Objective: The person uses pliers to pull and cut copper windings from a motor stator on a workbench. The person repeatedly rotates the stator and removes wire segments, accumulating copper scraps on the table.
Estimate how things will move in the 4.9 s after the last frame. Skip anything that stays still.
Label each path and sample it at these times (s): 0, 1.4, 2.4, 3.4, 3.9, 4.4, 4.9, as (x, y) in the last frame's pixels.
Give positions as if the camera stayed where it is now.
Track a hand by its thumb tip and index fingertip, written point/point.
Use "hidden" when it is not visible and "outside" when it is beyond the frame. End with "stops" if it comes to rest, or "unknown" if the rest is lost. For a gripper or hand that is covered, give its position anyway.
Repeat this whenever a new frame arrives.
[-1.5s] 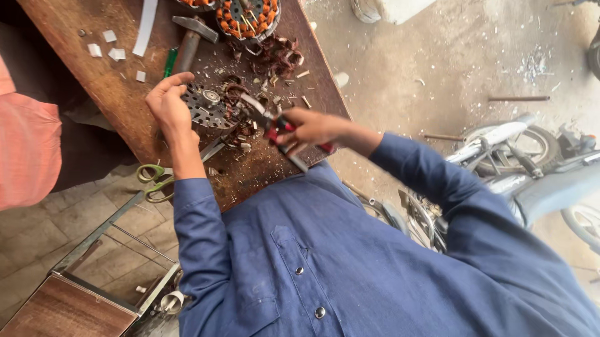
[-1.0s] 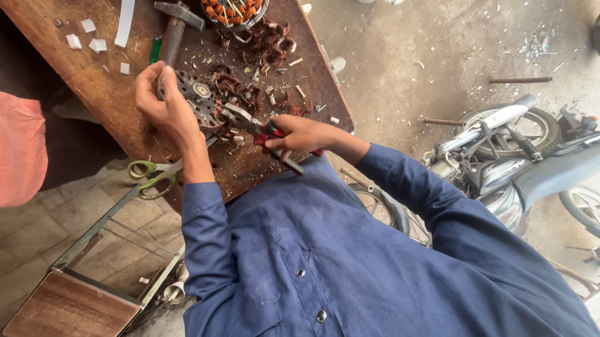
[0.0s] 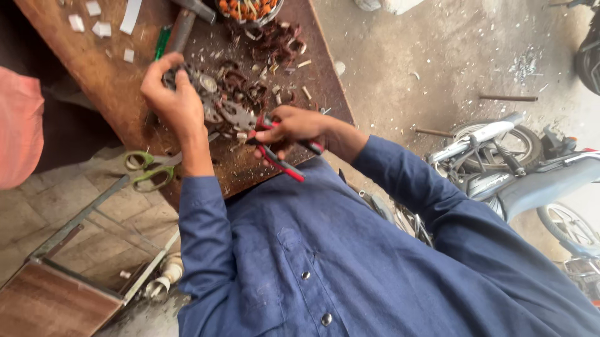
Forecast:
red and black pliers: (260, 132) (261, 117) (274, 147) (265, 148) (269, 133) (261, 128) (268, 126)
left hand: (183, 73)/(180, 61) (180, 72)/(179, 68) (184, 75)/(186, 65) (197, 69)/(190, 73) (183, 62)/(190, 67) (179, 59)/(186, 57) (173, 49)/(188, 55)
right hand: (257, 141)/(252, 147) (277, 129)/(265, 100) (288, 178)/(265, 156) (282, 171)/(261, 161) (277, 148)/(266, 146) (279, 148)/(260, 142) (277, 130)/(269, 138)

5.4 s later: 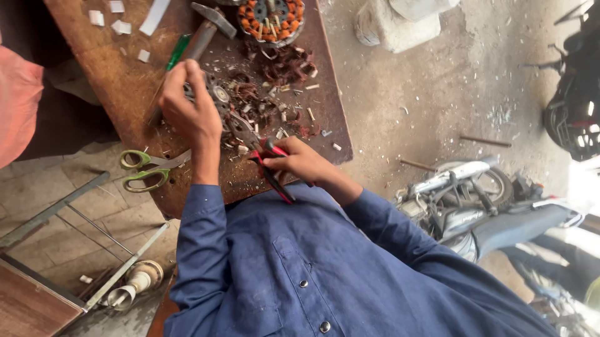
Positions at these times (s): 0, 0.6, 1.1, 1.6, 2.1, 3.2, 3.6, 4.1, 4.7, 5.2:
red and black pliers: (261, 150) (257, 149) (257, 139) (256, 137) (254, 138) (264, 145) (263, 148) (256, 152) (255, 150) (256, 155)
grey slotted motor stator: (214, 100) (212, 97) (205, 90) (208, 84) (208, 87) (210, 101) (207, 94) (207, 96) (208, 101) (212, 103)
left hand: (187, 62)/(198, 67) (188, 52)/(195, 61) (171, 39)/(190, 56) (178, 41)/(188, 58) (182, 43)/(191, 58) (186, 46)/(196, 68) (159, 50)/(168, 68) (181, 71)/(181, 63) (182, 73)/(184, 66) (187, 77)/(186, 68)
right hand: (267, 160)/(262, 159) (274, 180)/(259, 154) (279, 167)/(266, 131) (270, 164)/(243, 151) (274, 144)/(237, 167) (267, 174)/(260, 159) (268, 177)/(259, 165) (267, 174)/(252, 168) (267, 161)/(253, 171) (264, 165)/(248, 177)

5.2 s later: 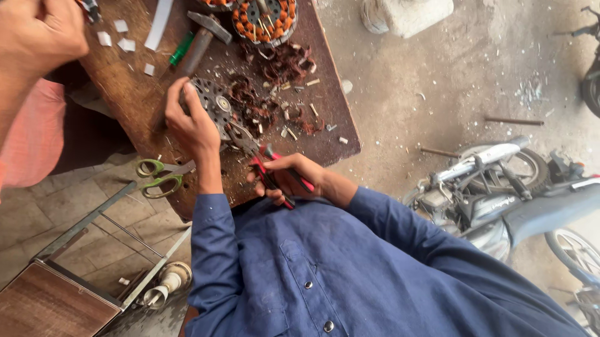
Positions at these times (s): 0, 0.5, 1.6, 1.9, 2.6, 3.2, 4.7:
red and black pliers: (260, 155) (265, 141) (264, 155) (261, 169) (260, 166) (256, 171) (266, 163)
left hand: (185, 85)/(185, 76) (187, 90)/(185, 87) (169, 81)/(182, 77) (194, 95)/(192, 84) (195, 97)/(198, 89) (196, 102)/(199, 87) (187, 92)/(187, 82)
right hand: (268, 165)/(254, 178) (273, 151)/(276, 131) (272, 183)/(258, 169) (270, 192)/(262, 193) (261, 183)/(266, 186) (254, 185)/(251, 186) (275, 186)/(267, 175)

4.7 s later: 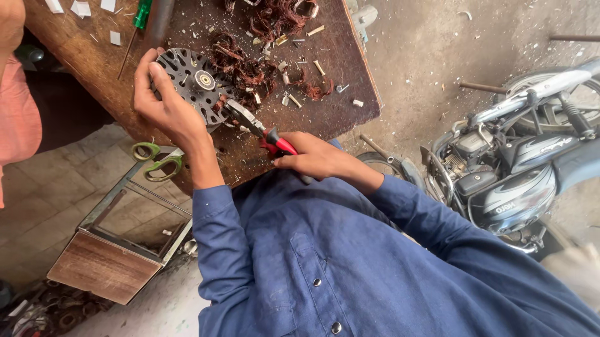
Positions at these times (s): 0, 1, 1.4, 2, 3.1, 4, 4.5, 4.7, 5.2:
red and black pliers: (267, 137) (256, 137) (261, 133) (262, 122) (255, 127) (254, 118) (252, 116) (251, 116) (244, 116)
grey slotted motor stator: (193, 87) (188, 79) (188, 79) (189, 79) (185, 81) (178, 87) (177, 84) (174, 83) (169, 77)
left hand: (152, 65)/(152, 49) (143, 66)/(151, 48) (142, 65)/(145, 45) (148, 66)/(147, 49) (205, 95)/(139, 85) (223, 106)/(140, 80) (219, 105)/(140, 79) (215, 113)/(141, 77) (205, 110)/(133, 67)
right hand: (279, 164)/(270, 150) (267, 145)/(248, 145) (277, 132)/(262, 150) (267, 143)/(260, 108) (256, 140)/(245, 143) (256, 125)/(250, 136) (262, 120)/(247, 131) (262, 117)/(245, 128) (255, 117)/(243, 132)

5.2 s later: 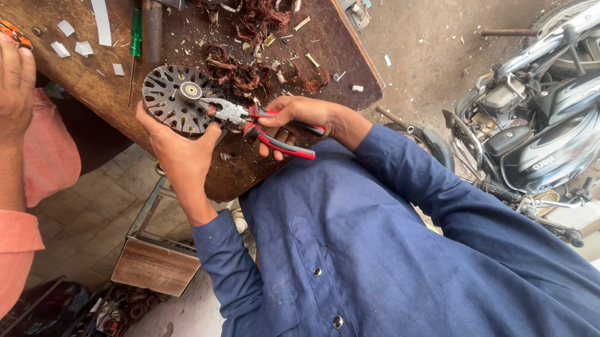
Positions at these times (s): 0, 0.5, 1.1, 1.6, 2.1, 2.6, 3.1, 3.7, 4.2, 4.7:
red and black pliers: (251, 121) (254, 130) (279, 124) (255, 156) (266, 146) (262, 140) (245, 140) (252, 134) (248, 136) (244, 136)
grey slotted motor stator: (179, 98) (184, 99) (185, 101) (186, 107) (184, 108) (186, 108) (184, 107) (187, 105) (181, 111) (181, 108)
left hand: (216, 121)/(147, 96) (212, 129)/(146, 90) (157, 112)/(143, 93) (157, 126)/(138, 105) (157, 133)/(140, 110) (158, 127)/(144, 107) (163, 113)/(145, 105) (169, 112)/(147, 97) (160, 119)/(141, 102) (149, 117)/(138, 97)
right hand: (262, 121)/(253, 135) (261, 142)/(252, 139) (279, 148)/(275, 133) (264, 170)/(259, 156) (267, 164)/(266, 152) (276, 163)/(258, 152) (270, 157)/(243, 160) (263, 161)/(243, 141) (273, 152)/(248, 124) (269, 149)/(234, 144)

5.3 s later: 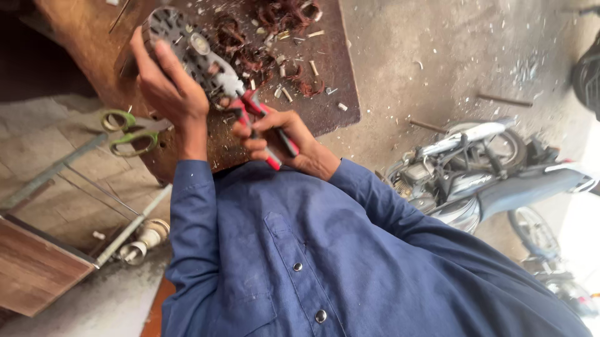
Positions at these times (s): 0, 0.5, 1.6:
red and black pliers: (244, 101) (246, 104) (291, 98)
left hand: (155, 43)/(143, 24) (157, 44)/(142, 18) (153, 46)/(157, 33)
right hand: (249, 136)/(227, 114) (259, 134)/(233, 109) (294, 126)/(290, 96)

